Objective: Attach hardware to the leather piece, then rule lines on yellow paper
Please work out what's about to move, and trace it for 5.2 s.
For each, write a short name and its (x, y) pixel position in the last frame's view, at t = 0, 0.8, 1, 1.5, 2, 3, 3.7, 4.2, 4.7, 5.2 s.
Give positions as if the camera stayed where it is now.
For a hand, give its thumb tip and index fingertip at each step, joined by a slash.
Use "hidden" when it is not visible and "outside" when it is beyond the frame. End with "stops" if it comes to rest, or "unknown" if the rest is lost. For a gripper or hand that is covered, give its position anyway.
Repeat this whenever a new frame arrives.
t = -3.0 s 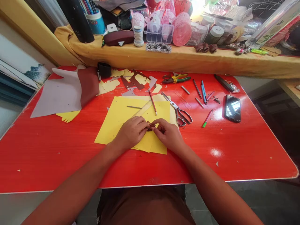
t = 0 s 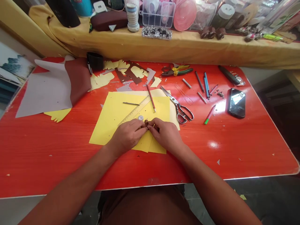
left hand: (144, 128)/(147, 131) (144, 127)/(147, 131) (144, 125)/(147, 129) (145, 127)/(147, 129) (146, 128)/(148, 128) (145, 127)/(147, 129) (144, 125)/(148, 126) (146, 126)/(145, 119) (143, 123)/(144, 123) (144, 125)/(145, 118)
right hand: (150, 126)/(150, 127) (149, 127)/(150, 129) (149, 126)/(150, 129) (150, 126)/(152, 129) (151, 127)/(151, 127) (151, 127)/(151, 129) (151, 124)/(152, 127) (156, 118)/(157, 121) (155, 117)/(156, 119) (151, 113)/(152, 115)

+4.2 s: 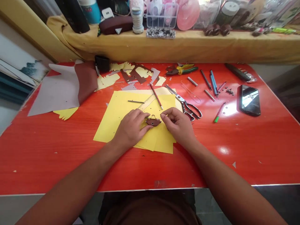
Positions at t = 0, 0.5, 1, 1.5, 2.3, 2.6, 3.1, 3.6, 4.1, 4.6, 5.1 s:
small brown leather piece with metal ring: (153, 122) (154, 122) (152, 122) (152, 120) (150, 116) (151, 116) (151, 116) (151, 117) stops
left hand: (151, 124)/(150, 116) (148, 121)/(149, 121) (149, 123)/(149, 116) (150, 123)/(148, 119) (150, 119)/(144, 113) (151, 120)/(145, 114) (144, 111)/(147, 110) (147, 116)/(147, 112) (149, 117)/(148, 114) (150, 118)/(149, 115) (147, 114)/(149, 113)
right hand: (161, 115)/(163, 119) (160, 112)/(162, 116) (156, 109)/(158, 113) (158, 115)/(157, 116) (158, 114)/(155, 116) (156, 116)/(156, 119) (158, 114)/(159, 118) (158, 115)/(158, 118) stops

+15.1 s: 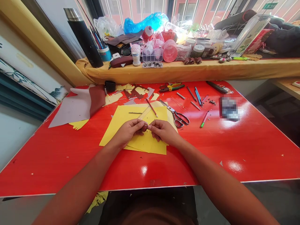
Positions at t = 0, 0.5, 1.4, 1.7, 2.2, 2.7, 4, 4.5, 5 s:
left hand: (146, 122)/(146, 125) (145, 121)/(146, 124) (145, 120)/(145, 123) (145, 121)/(145, 123) (146, 122)/(146, 123) (145, 127)/(146, 117) (146, 124)/(146, 121) (147, 124)/(147, 123) (148, 126)/(148, 124)
right hand: (145, 126)/(151, 131) (145, 126)/(152, 131) (146, 125)/(151, 131) (147, 125)/(151, 130) (146, 127)/(147, 126) (148, 123)/(150, 124) (147, 123)/(149, 128) stops

